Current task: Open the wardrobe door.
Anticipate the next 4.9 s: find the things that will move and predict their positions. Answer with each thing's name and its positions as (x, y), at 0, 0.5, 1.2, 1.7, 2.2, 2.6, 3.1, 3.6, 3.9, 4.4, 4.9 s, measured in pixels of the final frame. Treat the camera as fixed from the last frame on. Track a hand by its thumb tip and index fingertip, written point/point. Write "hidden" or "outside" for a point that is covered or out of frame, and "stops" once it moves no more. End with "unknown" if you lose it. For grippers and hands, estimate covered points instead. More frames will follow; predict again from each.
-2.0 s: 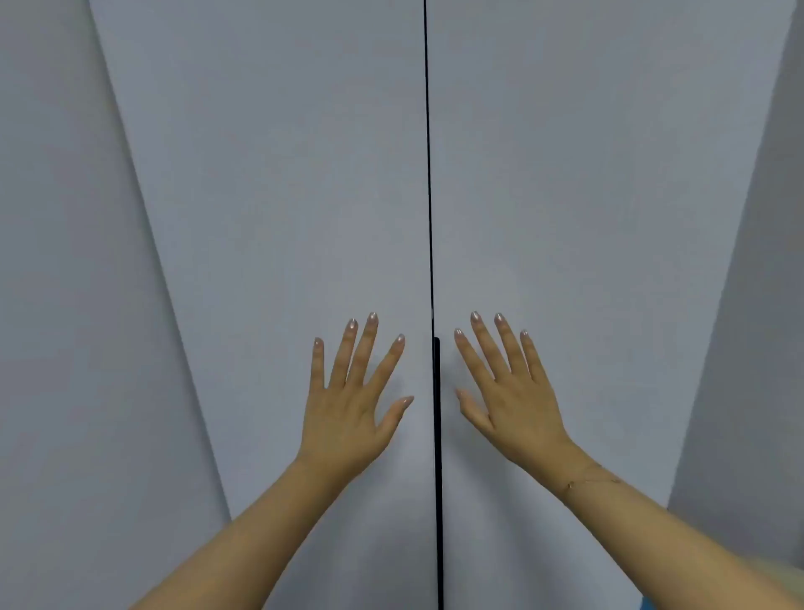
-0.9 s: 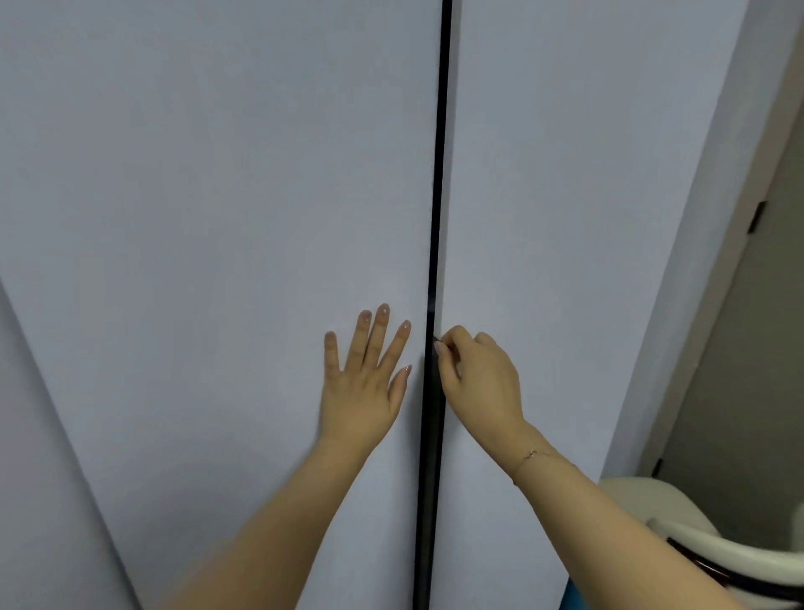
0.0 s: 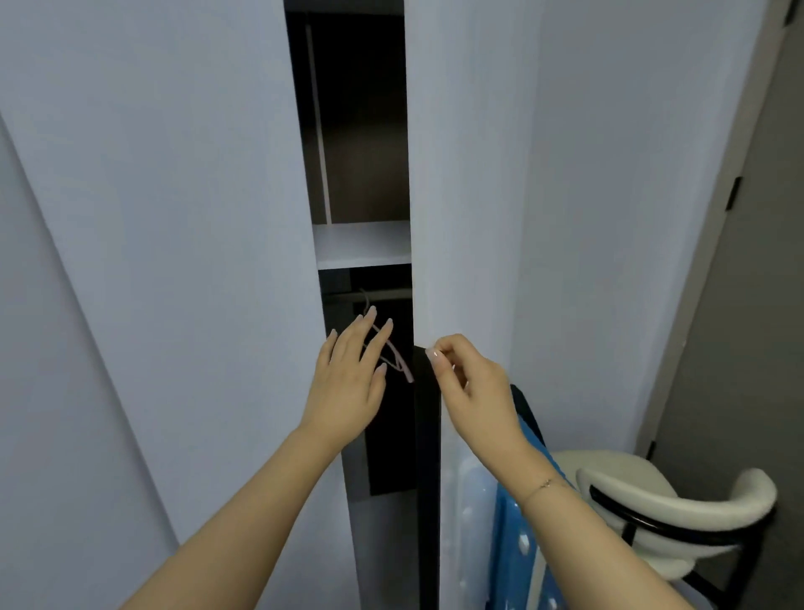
white wardrobe door with black handle: (467, 277) (547, 291) (616, 270) (616, 270) (616, 270) (616, 270) (616, 270) (616, 270) (616, 270) (616, 270) hidden
plain white wardrobe door: (195, 277) (195, 277) (195, 277) (195, 277) (195, 277) (186, 242) (53, 202) outside outside outside outside
left hand: (378, 364)/(384, 320) (498, 378)/(505, 331) (423, 358)/(428, 319) (319, 259)/(315, 223) (312, 224)/(288, 182) (310, 235)/(282, 179) (111, 292)/(18, 216) outside outside (237, 353)/(221, 294) outside
right hand: (431, 353)/(428, 364) (588, 378)/(609, 363) (473, 377)/(499, 323) (367, 277)/(376, 241) (339, 256)/(344, 222) (336, 265)/(339, 229) (225, 321)/(222, 271) (116, 357)/(112, 298) (172, 363)/(168, 302) (306, 333)/(308, 280) outside

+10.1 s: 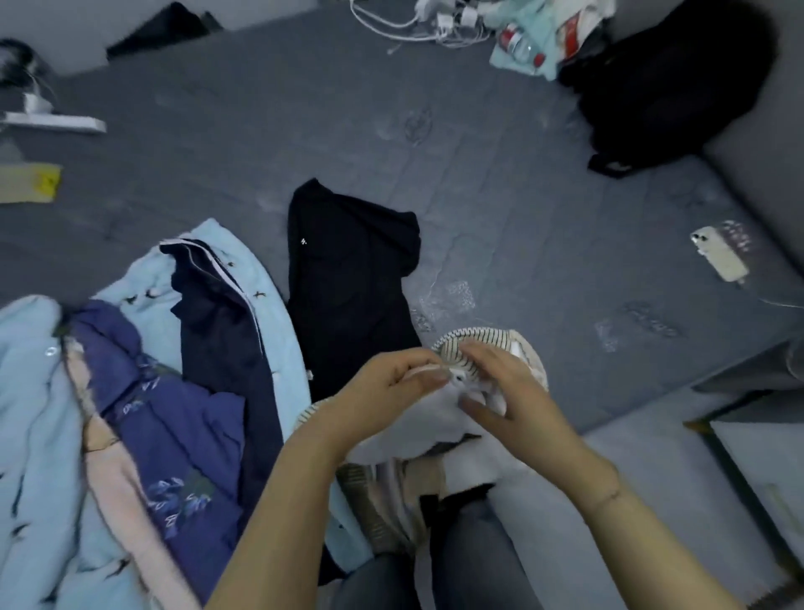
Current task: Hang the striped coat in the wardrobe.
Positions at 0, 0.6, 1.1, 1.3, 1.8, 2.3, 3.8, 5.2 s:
beige striped hooded coat: (421, 434) outside hidden hidden hidden hidden hidden hidden
left hand: (446, 369)/(454, 386) outside unknown

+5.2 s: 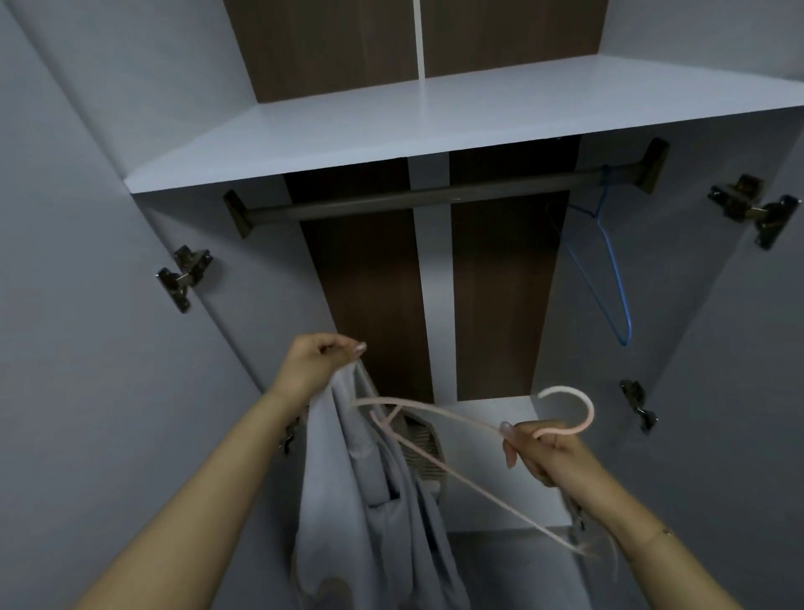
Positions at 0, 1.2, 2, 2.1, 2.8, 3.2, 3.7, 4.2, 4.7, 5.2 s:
beige striped hooded coat: (364, 503) (427, 430) (370, 449) (371, 447) (469, 418) (466, 372) (468, 154) (454, 47) (437, 163) (457, 182)
pink plastic hanger: (490, 459) (484, 341) (400, 283) (375, 293) (453, 315) (471, 274) outside outside (424, 98) (432, 51)
left hand: (361, 348)/(363, 350) (456, 296)/(437, 312) (331, 271)/(325, 302) (313, 280)/(307, 311) (413, 288)/(403, 299) (423, 226)/(416, 242) outside outside (404, 60)/(393, 74) (412, 34)/outside
right hand: (503, 422)/(509, 463) (479, 289)/(485, 307) (436, 435)/(430, 439) (455, 413)/(445, 415) (511, 248)/(535, 269) (590, 173)/(581, 186) outside outside (440, 60)/(446, 57) (494, 46)/outside

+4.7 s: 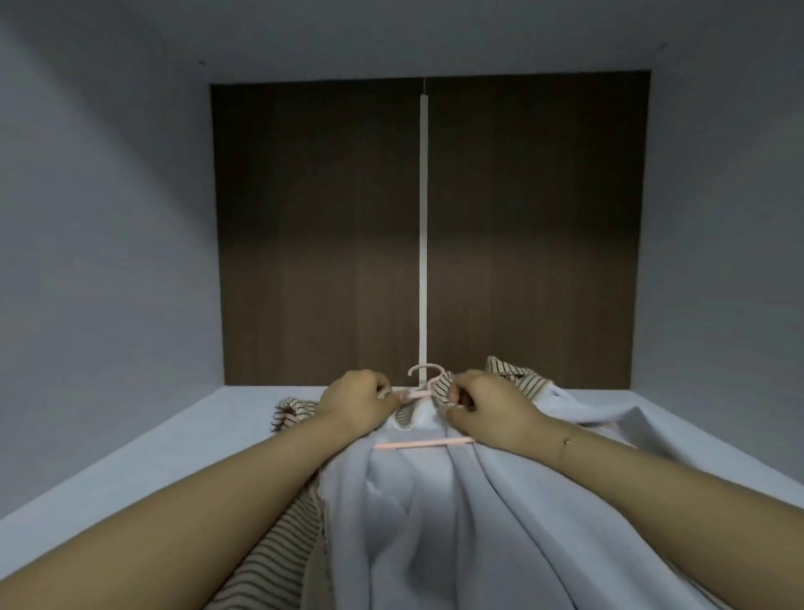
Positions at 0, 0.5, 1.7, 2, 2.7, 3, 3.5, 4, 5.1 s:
beige striped hooded coat: (433, 509) outside outside outside outside outside outside outside outside
pink plastic hanger: (423, 415) (437, 415) (440, 421) stops
left hand: (400, 393)/(384, 404) (398, 491)/(413, 408) outside unknown
right hand: (445, 409)/(454, 405) (556, 554)/(520, 443) unknown

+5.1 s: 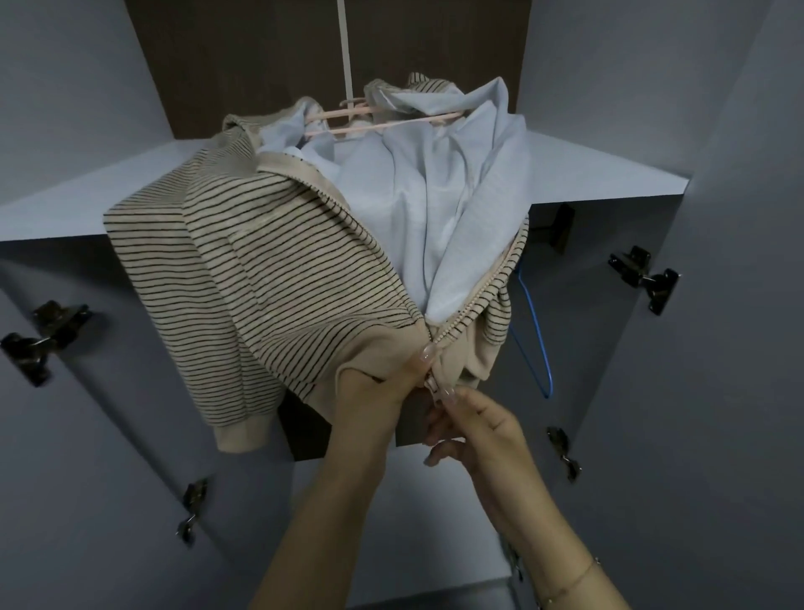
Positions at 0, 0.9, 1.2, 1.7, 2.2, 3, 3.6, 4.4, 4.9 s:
left hand: (432, 346)/(427, 368) (429, 388)/(443, 384) (433, 385)/(438, 378) (440, 401)/(442, 396) (432, 416)/(452, 425) (449, 394)/(449, 390) (447, 376)/(451, 383) (456, 399)/(463, 398) (454, 422)/(462, 417)
right hand: (442, 397)/(422, 410) (471, 406)/(456, 396) (474, 410)/(465, 399) (473, 408)/(457, 402) (463, 401)/(447, 406) (477, 404)/(461, 402) (456, 397)/(439, 392) (471, 404)/(463, 412) (475, 403)/(462, 415)

